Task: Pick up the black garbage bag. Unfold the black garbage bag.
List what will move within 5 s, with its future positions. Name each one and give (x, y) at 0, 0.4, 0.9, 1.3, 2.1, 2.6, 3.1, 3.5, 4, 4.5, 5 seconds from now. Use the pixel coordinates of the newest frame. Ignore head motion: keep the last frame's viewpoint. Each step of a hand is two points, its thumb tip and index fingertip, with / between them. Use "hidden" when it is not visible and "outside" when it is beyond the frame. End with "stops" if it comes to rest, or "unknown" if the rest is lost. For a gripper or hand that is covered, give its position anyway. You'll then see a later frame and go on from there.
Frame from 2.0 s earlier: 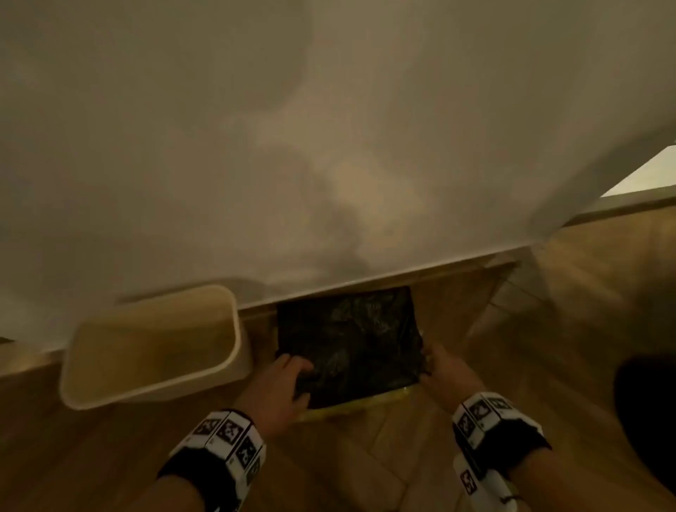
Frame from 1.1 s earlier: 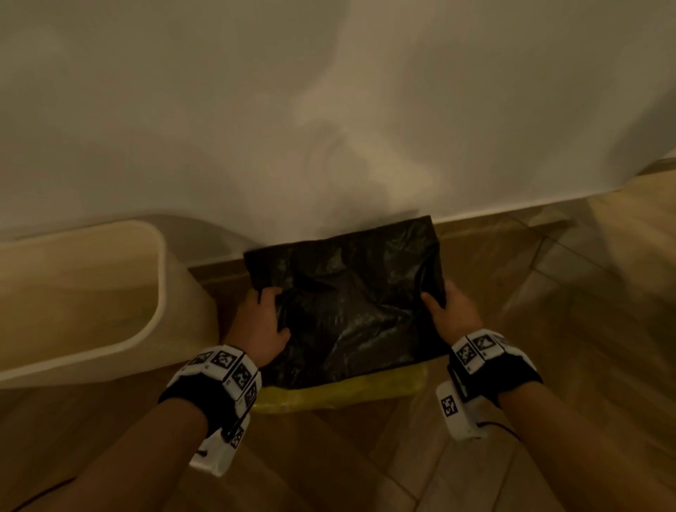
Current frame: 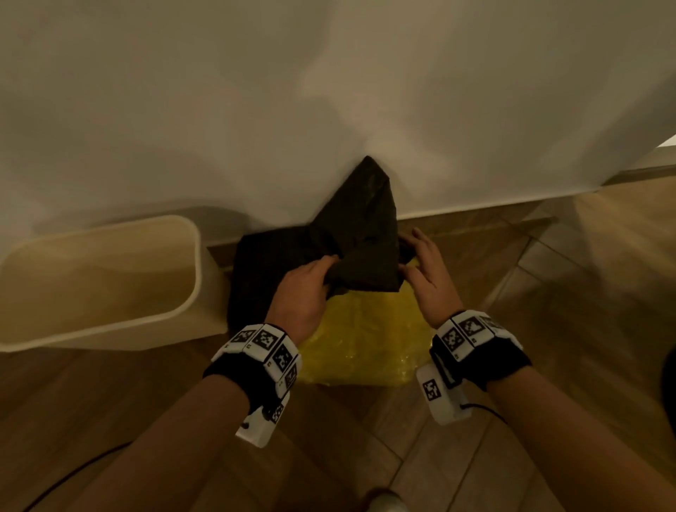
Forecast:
black garbage bag: (333, 248) (323, 249) (328, 260) (329, 263) (314, 228) (347, 274) (348, 257) (304, 276) (291, 281) (296, 279) (345, 281)
left hand: (330, 274)/(339, 257) (312, 263)/(319, 253) (310, 259)/(317, 244) (321, 264)/(281, 207) (238, 180)/(241, 163) (283, 263)/(279, 199) (278, 242)/(268, 235) (259, 183)/(263, 174) (239, 174)/(252, 184) (231, 199)/(219, 195) (300, 213)/(291, 183)
right hand: (398, 261)/(397, 231) (366, 352)/(367, 335) (365, 283)/(394, 248) (363, 248)/(369, 224) (337, 292)/(354, 249) (425, 195)/(410, 180) (444, 135)/(435, 112) (321, 229)/(318, 214) (276, 222)/(315, 169) (380, 197)/(376, 144) (327, 153)/(350, 138)

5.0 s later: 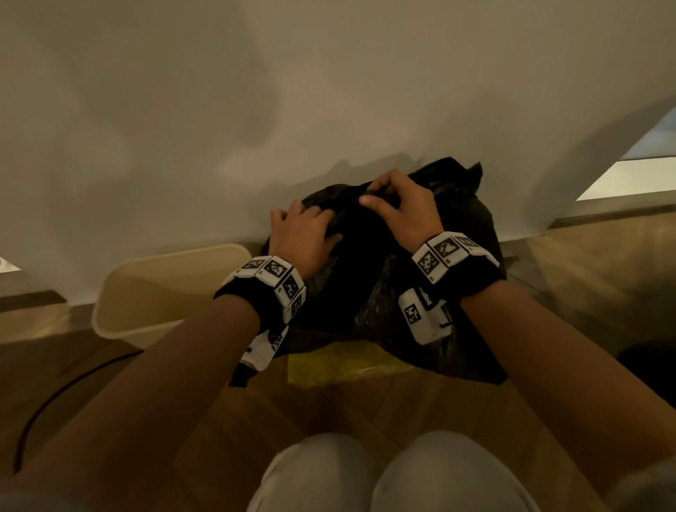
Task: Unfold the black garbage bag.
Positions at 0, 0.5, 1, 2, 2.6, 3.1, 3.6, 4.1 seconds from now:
black garbage bag: (370, 274) (337, 275) (355, 268) (344, 291) (300, 305) (299, 321) (237, 334) (149, 256)
left hand: (340, 233)/(332, 217) (316, 246)/(310, 233) (310, 244)/(299, 226) (313, 292)/(283, 272) (213, 321)/(212, 286) (219, 240)/(227, 267) (212, 271)/(157, 230) (82, 209)/(90, 193)
right hand: (361, 196)/(372, 189) (436, 218)/(421, 207) (432, 244)/(427, 224) (452, 268)/(446, 262) (422, 261)/(423, 256) (344, 276)/(342, 245) (207, 277)/(198, 253) (169, 268)/(182, 220)

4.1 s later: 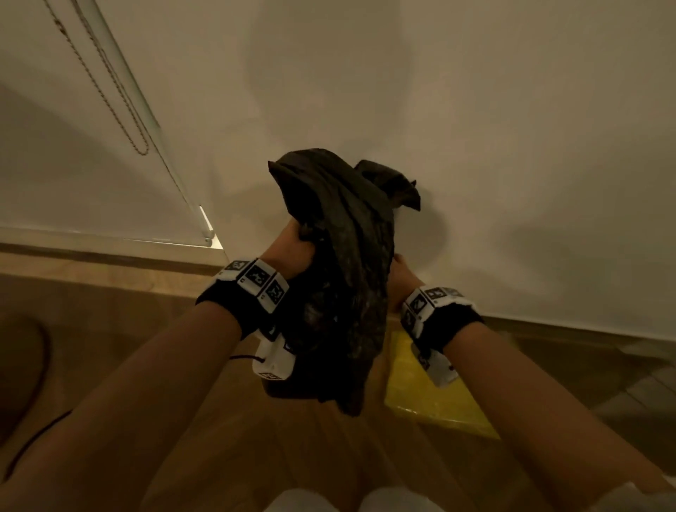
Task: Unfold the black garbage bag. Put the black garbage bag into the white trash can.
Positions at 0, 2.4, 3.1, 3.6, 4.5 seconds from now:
black garbage bag: (338, 277) (329, 316) (323, 297) (328, 298) (335, 283)
left hand: (314, 237)/(314, 224) (313, 295)/(308, 280) (315, 294)/(313, 276) (314, 293)/(311, 282) (314, 276)/(311, 274)
right hand: (353, 290)/(358, 251) (350, 327)/(340, 303) unknown

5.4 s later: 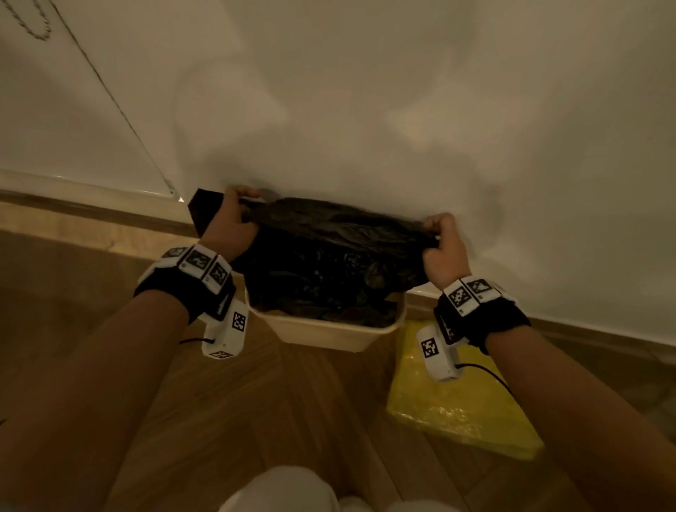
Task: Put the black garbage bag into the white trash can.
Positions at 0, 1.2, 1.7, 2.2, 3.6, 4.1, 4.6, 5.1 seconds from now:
black garbage bag: (330, 262) (347, 287) (331, 270) (341, 279) (334, 271) (337, 270) (342, 269) (330, 258)
left hand: (265, 220)/(263, 200) (299, 325)/(309, 294) (301, 246)/(291, 240) (311, 263)/(292, 254) (292, 279)/(291, 276) (293, 289)/(320, 266) (326, 314)/(320, 285) (294, 236)/(300, 238)
right hand: (426, 254)/(421, 230) (378, 268)/(378, 267) (362, 259)/(385, 243) (405, 251)/(400, 259) (341, 238)/(336, 241) (345, 222)/(348, 238) (319, 289)/(336, 267) (325, 271)/(335, 267)

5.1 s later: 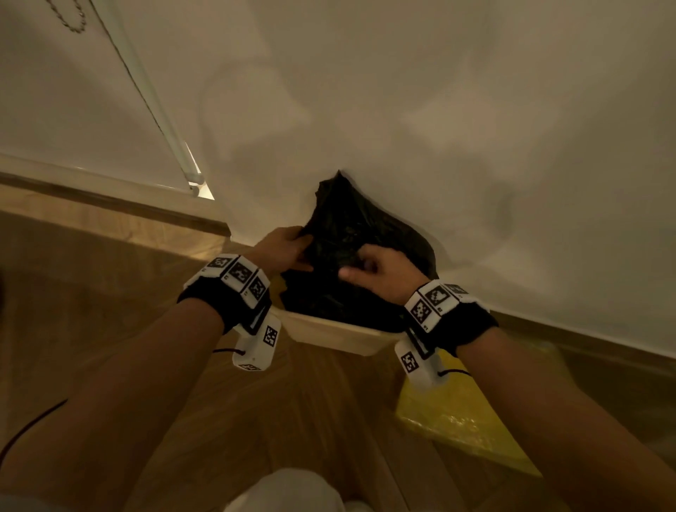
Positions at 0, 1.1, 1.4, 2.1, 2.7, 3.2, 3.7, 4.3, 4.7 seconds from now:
black garbage bag: (346, 259) (354, 246) (349, 256) (340, 241) (347, 248) (338, 255) (339, 257) (338, 254) (346, 258)
left hand: (312, 235)/(317, 237) (307, 283)/(301, 263) (312, 294)/(306, 289) (270, 217)/(276, 230) (261, 276)/(242, 251) (269, 289)/(263, 272) (280, 281)/(272, 274) (278, 284)/(273, 272) (273, 296)/(275, 277)
right hand: (342, 271)/(351, 268) (384, 214)/(364, 211) (355, 273)/(355, 282) (347, 300)/(350, 284) (387, 293)/(404, 286) (405, 325)/(416, 272) (413, 302)/(421, 303) (408, 289)/(421, 283) (471, 292)/(484, 283)

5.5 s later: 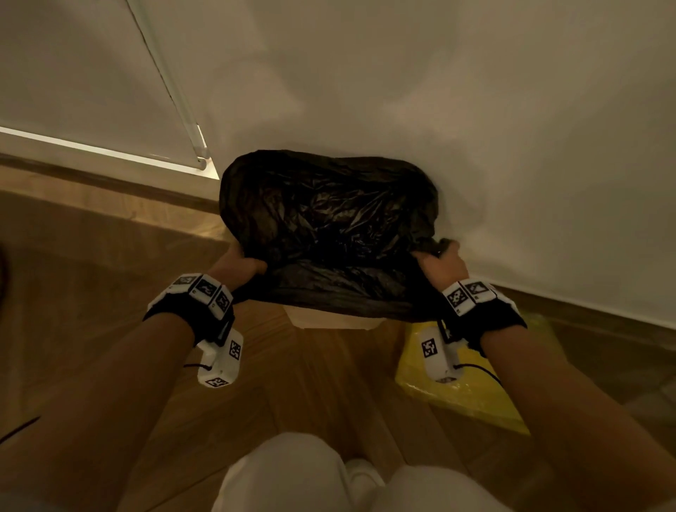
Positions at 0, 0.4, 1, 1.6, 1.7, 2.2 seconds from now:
black garbage bag: (333, 234) (332, 238) (332, 245) (336, 248) (336, 254) (338, 289)
left hand: (267, 269)/(256, 246) (235, 284)/(239, 270) (238, 219)/(237, 242) (277, 205)/(269, 176) (278, 206)/(275, 191) (272, 244)/(272, 246)
right hand: (408, 249)/(438, 246) (432, 265)/(450, 264) (435, 235)/(435, 238) (383, 219)/(401, 184) (386, 216)/(392, 194) (412, 234)/(415, 250)

